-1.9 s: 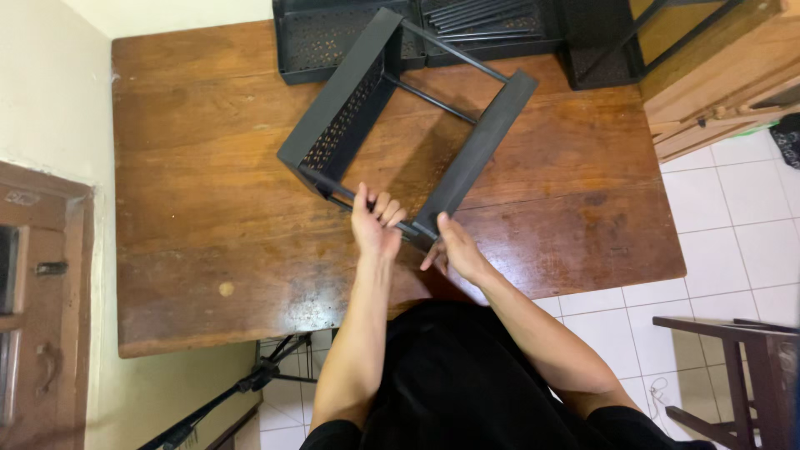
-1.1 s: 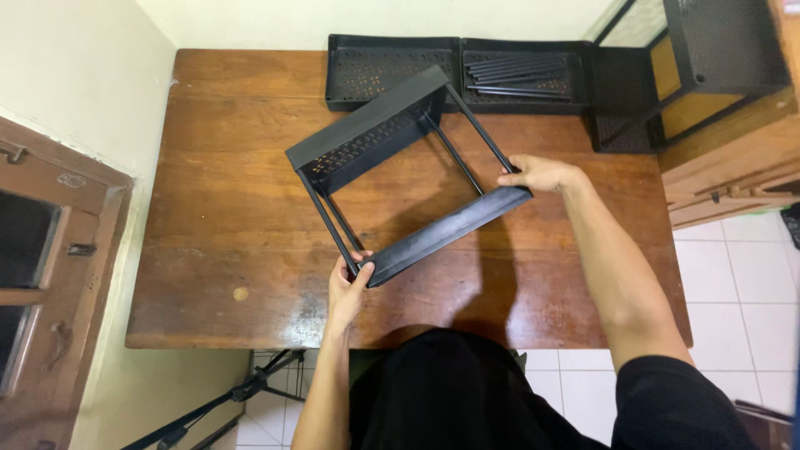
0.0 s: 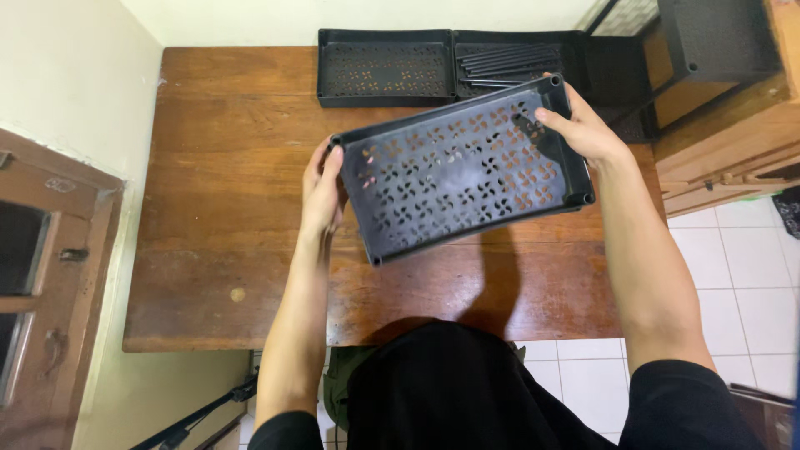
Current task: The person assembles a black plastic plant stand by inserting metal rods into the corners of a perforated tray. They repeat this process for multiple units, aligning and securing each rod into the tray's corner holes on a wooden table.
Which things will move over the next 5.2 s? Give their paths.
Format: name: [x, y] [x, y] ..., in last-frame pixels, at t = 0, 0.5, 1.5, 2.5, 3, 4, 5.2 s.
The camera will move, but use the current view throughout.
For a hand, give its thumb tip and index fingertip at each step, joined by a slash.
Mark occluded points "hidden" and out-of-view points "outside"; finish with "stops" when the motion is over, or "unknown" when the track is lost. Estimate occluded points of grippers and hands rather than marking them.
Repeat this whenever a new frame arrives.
black perforated plastic tray: [460, 171] [454, 165] [464, 159] [496, 157] [491, 159] [527, 136] [530, 136]
black perforated tray with four rods attached: [469, 200] [442, 234] [308, 113] [349, 125] [342, 124] [363, 169] [366, 161]
left hand: [337, 150]/[341, 133] [344, 215]/[367, 220] [435, 191]/[411, 175] [474, 240]/[443, 231] [434, 215]/[428, 222] [519, 226]/[511, 216] [517, 207]/[515, 209]
right hand: [539, 115]/[542, 82] [534, 149]/[550, 112] [462, 217]/[464, 151] [464, 235]/[468, 212] [467, 232]/[464, 204] [567, 156]/[555, 153] [568, 163]/[554, 171]

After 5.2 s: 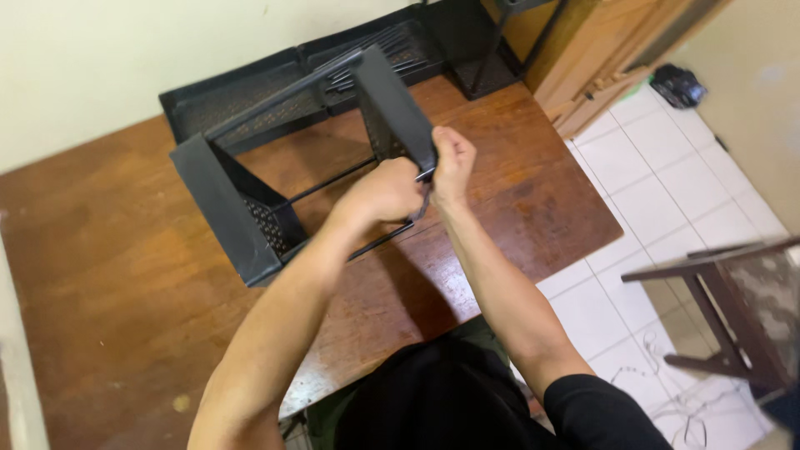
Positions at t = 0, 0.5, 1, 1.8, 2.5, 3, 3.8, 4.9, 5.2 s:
black perforated plastic tray: [394, 119] [354, 138] [313, 174] [199, 266] [192, 293] [248, 266] [295, 248] [305, 234] [318, 231]
black perforated tray with four rods attached: [240, 215] [242, 261] [250, 302] [291, 322] [282, 335] [369, 233] [414, 195] [421, 191] [409, 188]
left hand: [414, 191]/[414, 194] [409, 234]/[406, 223] [409, 229]/[404, 222] [376, 339]/[370, 316] [320, 311]/[303, 299] [331, 304]/[294, 315] [367, 304]/[357, 281] [379, 297]/[372, 279] [408, 271]/[400, 260]
right hand: [441, 129]/[432, 142] [427, 178]/[410, 187] [435, 185]/[408, 184] [340, 280]/[325, 270] [297, 297]/[297, 293] [331, 296]/[333, 288] [386, 287]/[394, 275] [381, 254]/[393, 265] [424, 247]/[432, 234]

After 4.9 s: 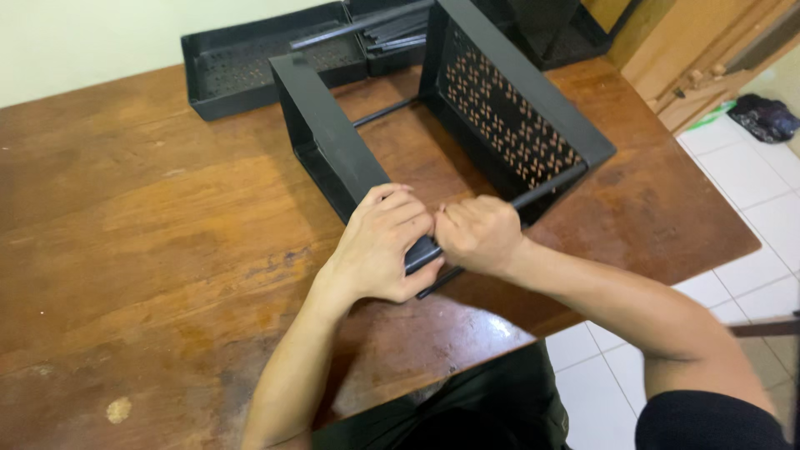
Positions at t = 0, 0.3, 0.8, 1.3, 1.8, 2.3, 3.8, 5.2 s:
black perforated plastic tray: [340, 156] [357, 160] [370, 157] [368, 154] [369, 155] [368, 155] [378, 143] [324, 109]
black perforated tray with four rods attached: [512, 106] [497, 97] [509, 94] [506, 88] [506, 90] [510, 89] [548, 130] [506, 154]
left hand: [436, 267]/[427, 237] [479, 234]/[469, 216] [503, 223]/[491, 211] [501, 224]/[493, 212] [500, 222]/[488, 212] [497, 226]/[483, 206] [439, 271]/[438, 248] [307, 157]/[266, 145]
right hand: [437, 214]/[454, 231] [507, 198]/[526, 168] [568, 157]/[561, 152] [557, 140]/[545, 180] [538, 141]/[537, 176] [543, 198]/[554, 167] [458, 268]/[480, 258] [313, 196]/[330, 194]

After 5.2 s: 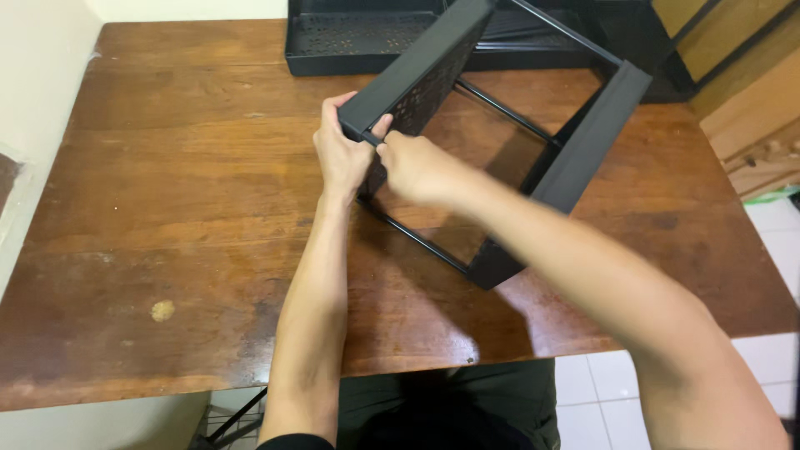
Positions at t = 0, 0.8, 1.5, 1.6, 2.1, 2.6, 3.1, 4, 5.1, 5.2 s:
black perforated plastic tray: [419, 77] [418, 69] [414, 72] [415, 70] [432, 101] [413, 123] [417, 114] [384, 138] [472, 142] [502, 129]
black perforated tray with four rods attached: [578, 169] [571, 167] [570, 165] [570, 166] [600, 156] [588, 102] [594, 99] [549, 94] outside [269, 14]
left hand: [389, 118]/[355, 97] [387, 115]/[352, 90] [385, 120]/[350, 95] [386, 119]/[352, 95] [428, 176]/[399, 122] [480, 237]/[483, 214] [481, 235]/[484, 213] [490, 216]/[487, 199] [413, 207]/[408, 193] [423, 202]/[416, 188]
right hand: [381, 157]/[394, 160] [376, 148]/[384, 160] [378, 157]/[393, 160] [377, 157]/[387, 167] [447, 196]/[463, 184] [499, 200]/[525, 207] [500, 193]/[525, 203] [580, 186]/[596, 182] [530, 171]/[561, 149] [479, 203]/[499, 168]

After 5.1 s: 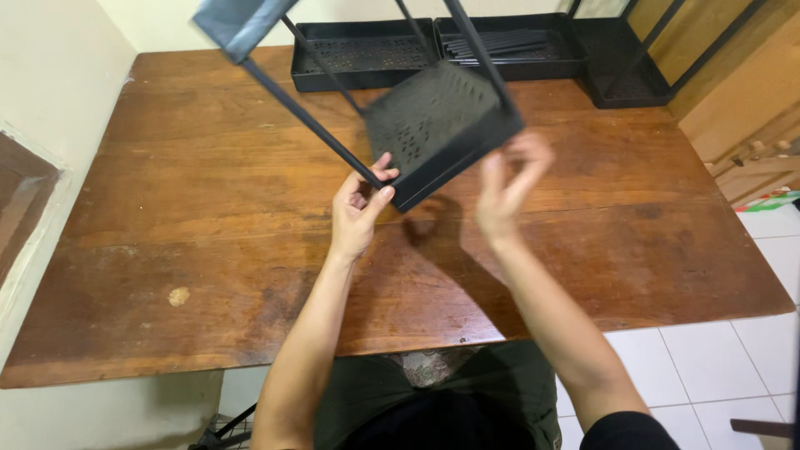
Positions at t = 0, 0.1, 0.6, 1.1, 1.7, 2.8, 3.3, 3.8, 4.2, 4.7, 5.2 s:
black perforated plastic tray: [440, 131] [463, 117] [446, 106] [453, 57] [435, 12] [481, 13] [520, 76] [531, 115] [526, 119] [523, 112] [541, 104]
black perforated tray with four rods attached: [244, 15] [260, 26] [274, 88] [273, 76] [372, 137] [432, 176] [458, 254] [476, 262] [497, 283] [507, 272] [490, 298]
left hand: [390, 191]/[385, 178] [397, 185]/[390, 172] [418, 193]/[415, 181] [382, 148]/[365, 138] [373, 150]/[372, 154] [351, 70]/[375, 104] [390, 92]/[405, 106] [417, 102]/[420, 107] [417, 142]/[425, 158] [409, 138]/[415, 154] [410, 146]/[416, 172]
right hand: [489, 153]/[517, 134] [447, 185]/[464, 153] [444, 189]/[440, 167] [467, 137]/[457, 120] [419, 90]/[419, 41] [416, 78]/[370, 9] [428, 87]/[411, 27] [432, 110]/[419, 74] [433, 119]/[417, 90] [433, 114]/[413, 84] [435, 100]/[432, 61]

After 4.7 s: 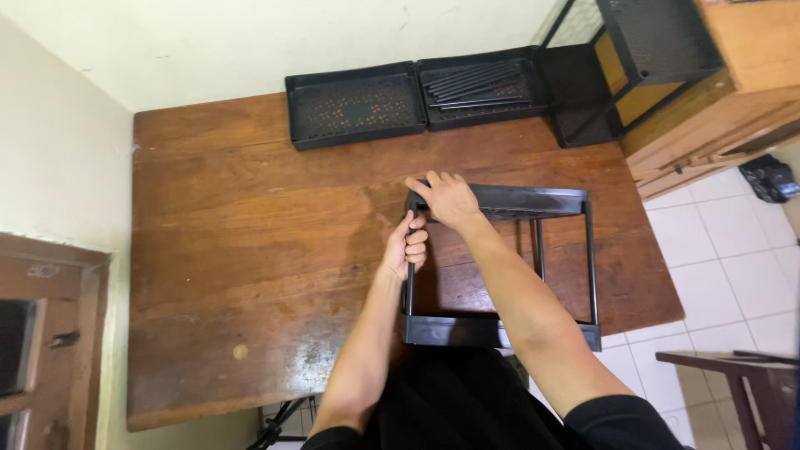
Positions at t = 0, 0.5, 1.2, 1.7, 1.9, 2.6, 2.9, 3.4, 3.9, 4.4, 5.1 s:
black perforated plastic tray: [500, 201] [514, 195] [511, 86] [477, 106] [454, 104] [197, 159] [204, 177] [228, 175] [216, 177] [215, 169] [223, 137]
black perforated tray with four rods attached: [494, 333] [482, 347] [462, 296] [468, 300] [468, 300] [465, 313] [474, 314] [479, 309] [477, 308] [473, 303] [458, 305]
left hand: [408, 211]/[415, 226] [411, 226]/[418, 243] [368, 194]/[371, 200] [393, 150]/[400, 165] [366, 146]/[370, 162] [163, 214]/[174, 216] [165, 229]/[165, 229] [208, 243]/[203, 241] [187, 230]/[158, 225] [255, 203]/[231, 194] [281, 159]/[251, 152]
right hand: [428, 198]/[409, 176] [428, 185]/[424, 157] [509, 114]/[551, 81] [419, 182]/[405, 180] [407, 167]/[385, 173] [510, 194]/[515, 168] [517, 188]/[522, 166] [519, 185]/[525, 164] [517, 183]/[523, 162] [514, 177]/[520, 156] [501, 175]/[506, 154]

